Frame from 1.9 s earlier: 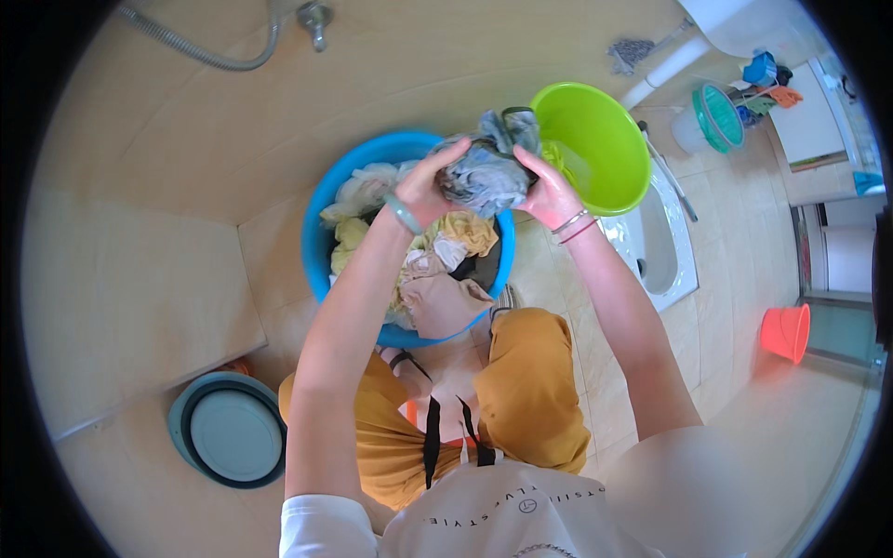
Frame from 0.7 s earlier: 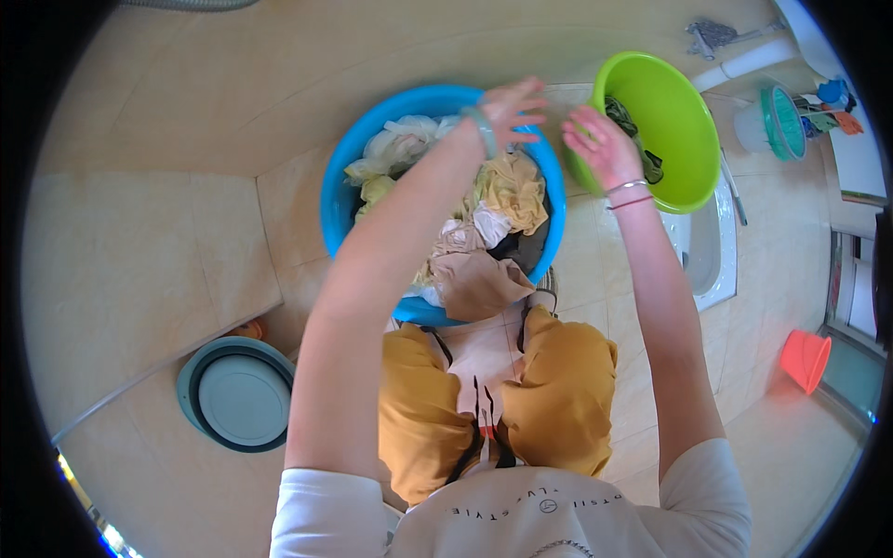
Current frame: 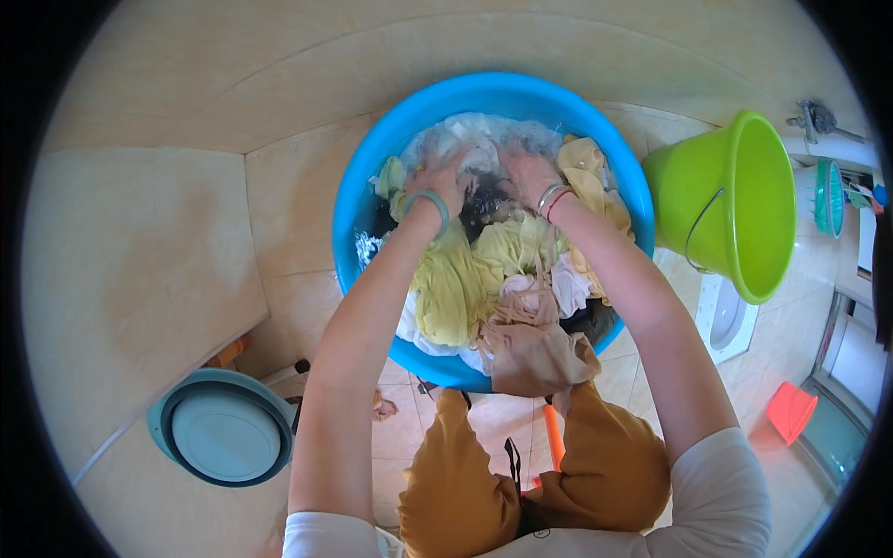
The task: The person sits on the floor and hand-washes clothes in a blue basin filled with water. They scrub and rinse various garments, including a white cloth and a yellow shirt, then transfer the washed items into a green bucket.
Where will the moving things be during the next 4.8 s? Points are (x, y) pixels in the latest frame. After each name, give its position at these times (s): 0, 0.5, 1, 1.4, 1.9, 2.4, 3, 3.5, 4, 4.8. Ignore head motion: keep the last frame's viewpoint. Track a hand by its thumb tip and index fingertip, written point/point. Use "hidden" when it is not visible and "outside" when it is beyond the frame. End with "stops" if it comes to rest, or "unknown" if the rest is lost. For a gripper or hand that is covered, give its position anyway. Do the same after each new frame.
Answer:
white and yellow shirt: (472, 144) (503, 155) (499, 194) (501, 187) (514, 177) (494, 175) (506, 197) (511, 188) (496, 169) (509, 188)
left hand: (464, 178)/(469, 142) (451, 172)/(445, 161) (450, 149)/(485, 132) (461, 188)/(482, 173) (434, 168)/(461, 159) (454, 158)/(477, 164) (457, 153)/(493, 159) (443, 170)/(462, 162) (456, 174)/(452, 160) (437, 146)/(489, 156)
right hand: (502, 184)/(493, 137) (510, 142)/(519, 125) (445, 307)/(446, 253) (448, 243)/(465, 231) (532, 152)/(551, 122) (489, 174)/(494, 159) (432, 302)/(442, 278) (469, 209)/(479, 199) (511, 196)/(510, 168) (438, 296)/(445, 277)

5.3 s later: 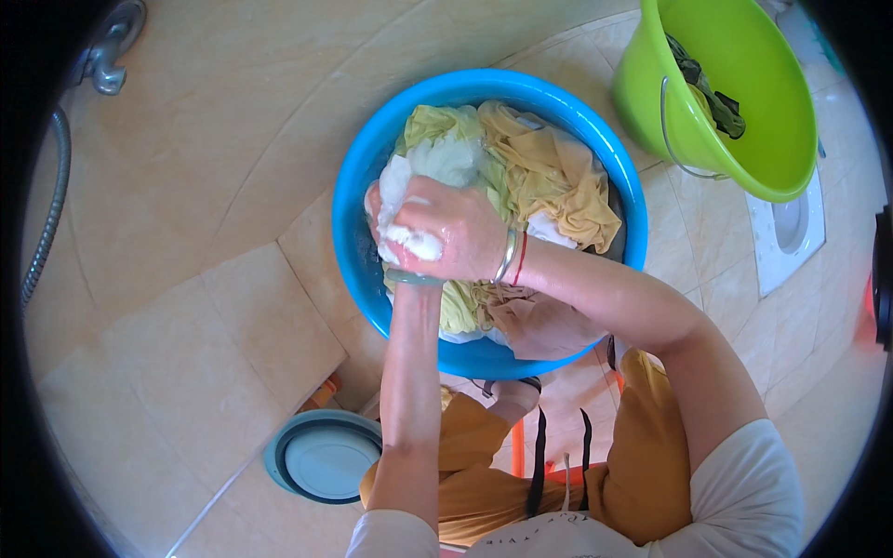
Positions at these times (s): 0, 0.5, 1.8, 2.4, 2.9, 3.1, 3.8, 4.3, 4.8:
white and yellow shirt: (430, 181) (463, 171) (464, 194) (465, 191) (471, 186) (471, 180) (462, 185) (463, 192) (443, 185)
left hand: (374, 200)/(400, 176) (502, 204)/(462, 166) (394, 203)/(423, 184) (408, 197)/(417, 181) (414, 197)/(412, 187) (417, 174)/(439, 162) (390, 195)/(420, 173) (403, 187)/(426, 171) (421, 247)/(387, 213)
right hand: (395, 251)/(402, 233) (517, 134)/(523, 113) (392, 305)/(390, 279) (438, 152)/(453, 151) (464, 164)/(457, 138) (459, 159)/(450, 145) (391, 264)/(398, 254) (447, 164)/(459, 155) (417, 219)/(380, 186)

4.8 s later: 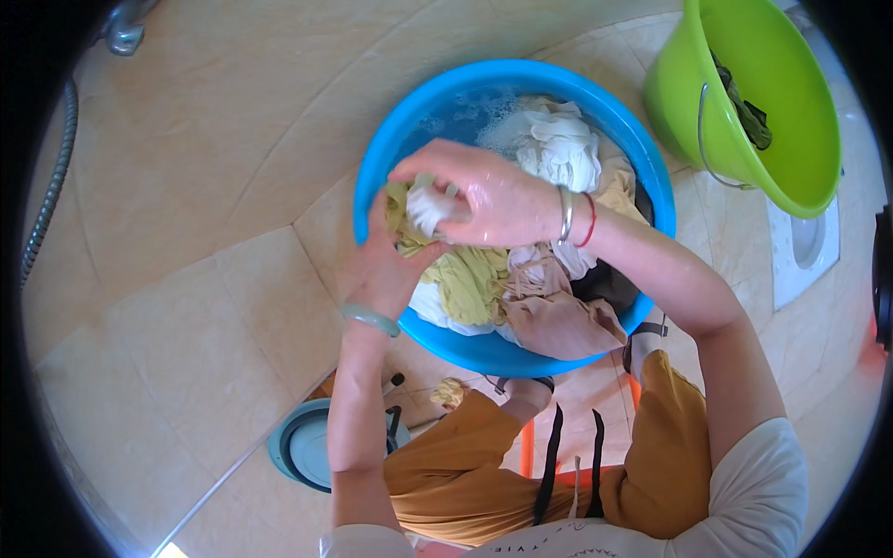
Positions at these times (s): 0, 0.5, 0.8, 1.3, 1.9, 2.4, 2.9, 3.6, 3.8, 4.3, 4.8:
white and yellow shirt: (467, 181) (421, 215) (444, 147) (481, 161) (486, 159) (479, 149) (430, 173) (530, 334) (495, 244) (528, 275) (531, 271)
left hand: (441, 244)/(405, 207) (323, 247)/(323, 214) (437, 212)/(383, 157) (501, 199)/(463, 144) (492, 167)/(480, 135) (487, 194)/(461, 154) (416, 226)/(445, 210) (466, 257)/(496, 226) (461, 267)/(471, 236) (432, 289)/(501, 251) (553, 313)/(444, 237)
right hand: (441, 218)/(403, 181) (490, 191)/(474, 155) (453, 138)/(448, 91) (498, 167)/(482, 137) (498, 148)/(495, 135) (505, 141)/(491, 118) (432, 176)/(369, 109) (522, 461)/(495, 400) (546, 103)/(489, 97) (521, 212)/(482, 192) (465, 198)/(465, 173)

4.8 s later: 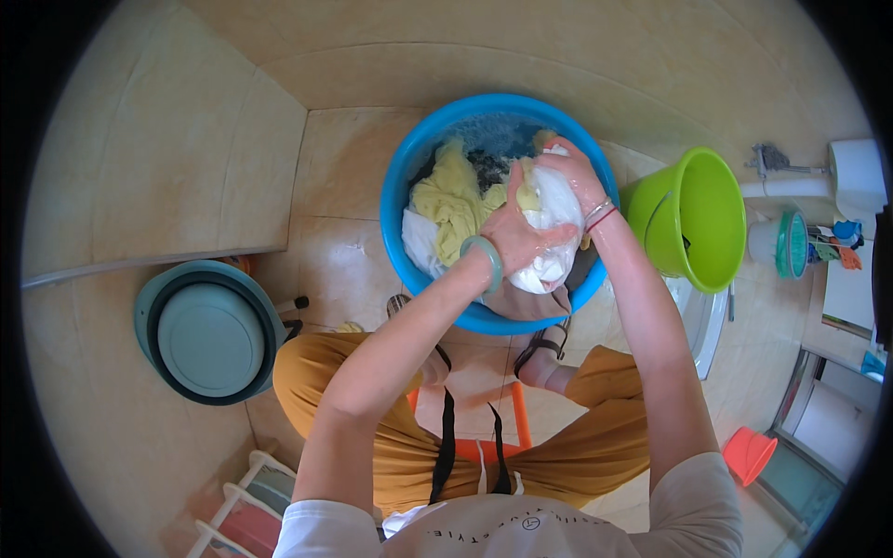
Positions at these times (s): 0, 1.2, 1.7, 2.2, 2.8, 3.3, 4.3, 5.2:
white and yellow shirt: (551, 216) (556, 204) (544, 168) (545, 164) (576, 188) (571, 201) (522, 217) (520, 217)
left hand: (571, 232)/(513, 167) (560, 177)/(549, 171) (500, 138)/(493, 135) (522, 136)/(495, 108) (585, 221)/(607, 203) (554, 275)/(587, 269) (532, 281)/(543, 282) (529, 278)/(553, 277)
right hand: (539, 157)/(540, 149) (591, 141)/(581, 139) (612, 144)/(602, 134) (609, 145)/(572, 130) (580, 143)/(557, 136) (561, 138)/(541, 147) (510, 173)/(510, 166) (509, 173)/(510, 176)

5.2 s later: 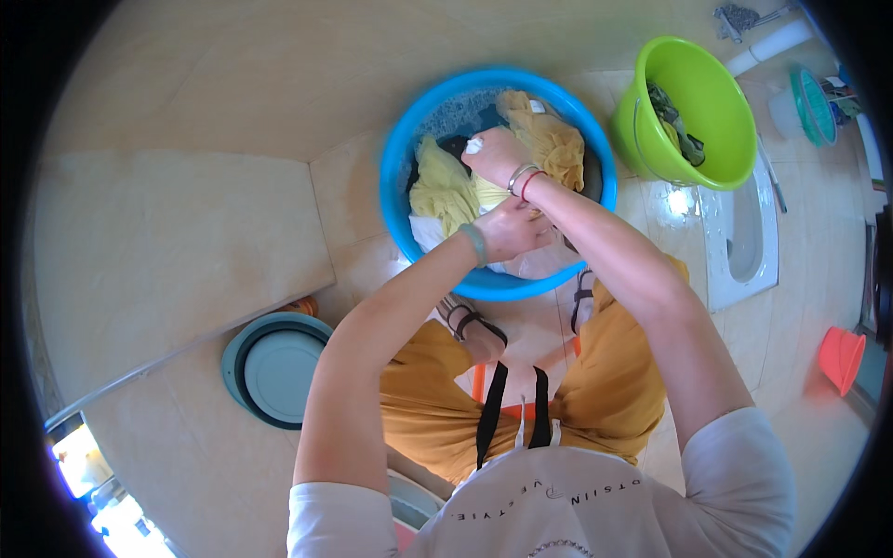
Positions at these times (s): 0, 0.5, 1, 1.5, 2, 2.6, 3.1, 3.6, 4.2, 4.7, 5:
white and yellow shirt: (491, 188) (450, 144) (449, 165) (434, 134) (499, 107) (601, 92) (695, 105) (669, 102) stops
pinkish-beige camisole: (541, 259) (541, 259) (541, 259) (541, 259) (541, 259) (541, 259) (541, 259) (541, 259) (541, 259) (480, 195) (457, 125)
left hand: (523, 239)/(546, 230) (387, 152)/(410, 143) (370, 111)/(392, 89) (378, 96)/(385, 83) (379, 104)/(417, 86) (554, 33)/(600, 41) (695, 91)/(694, 84) (697, 100)/(693, 103) (507, 136)/(512, 137) (471, 149)/(493, 157) (420, 124)/(460, 119)
right hand: (462, 155)/(470, 155) (488, 112)/(472, 98) (487, 169)/(468, 137) (465, 174)/(454, 112) (569, 84)/(544, 60) (667, 141)/(667, 92) (719, 125)/(709, 109) (717, 125)/(708, 120) (525, 186)/(523, 175) (499, 157)/(504, 156) (505, 66)/(503, 72)

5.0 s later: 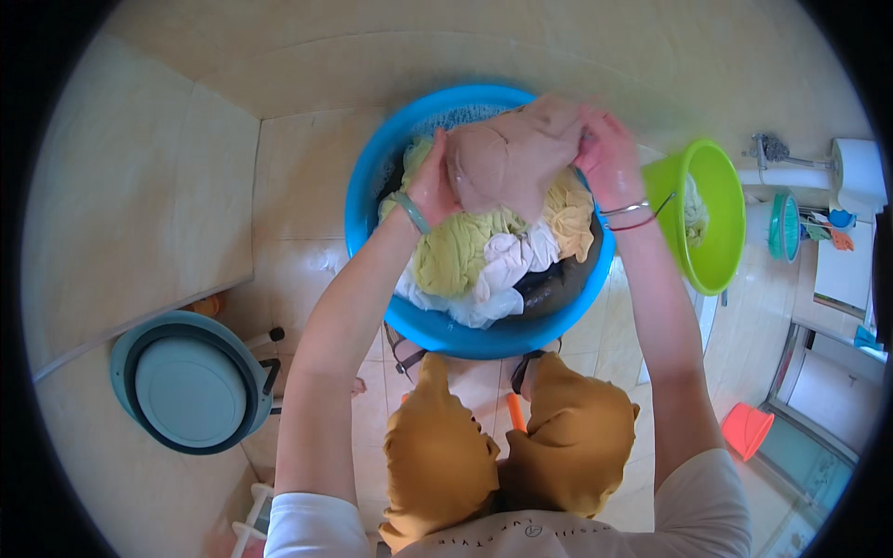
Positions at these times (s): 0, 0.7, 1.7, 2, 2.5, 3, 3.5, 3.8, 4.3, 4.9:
pinkish-beige camisole: (509, 158) (472, 167) (484, 148) (489, 170) (476, 161) (500, 147) (490, 164) (475, 150) (477, 160) (523, 161)
left hand: (440, 130)/(480, 141) (454, 183)/(457, 159) (450, 142)/(477, 142) (456, 141)/(466, 149) (460, 143)/(465, 146) (476, 127)/(496, 130) (474, 140)/(480, 145) (453, 136)/(459, 138) (453, 142)/(474, 145) (505, 141)/(496, 126)
right hand: (584, 114)/(572, 118) (470, 185)/(472, 159) (442, 163)/(454, 169) (496, 132)/(501, 142) (484, 158)/(484, 151) (438, 195)/(447, 182) (484, 141)/(488, 146) (487, 146)/(500, 135) (482, 150)/(480, 146) (527, 146)/(518, 131)

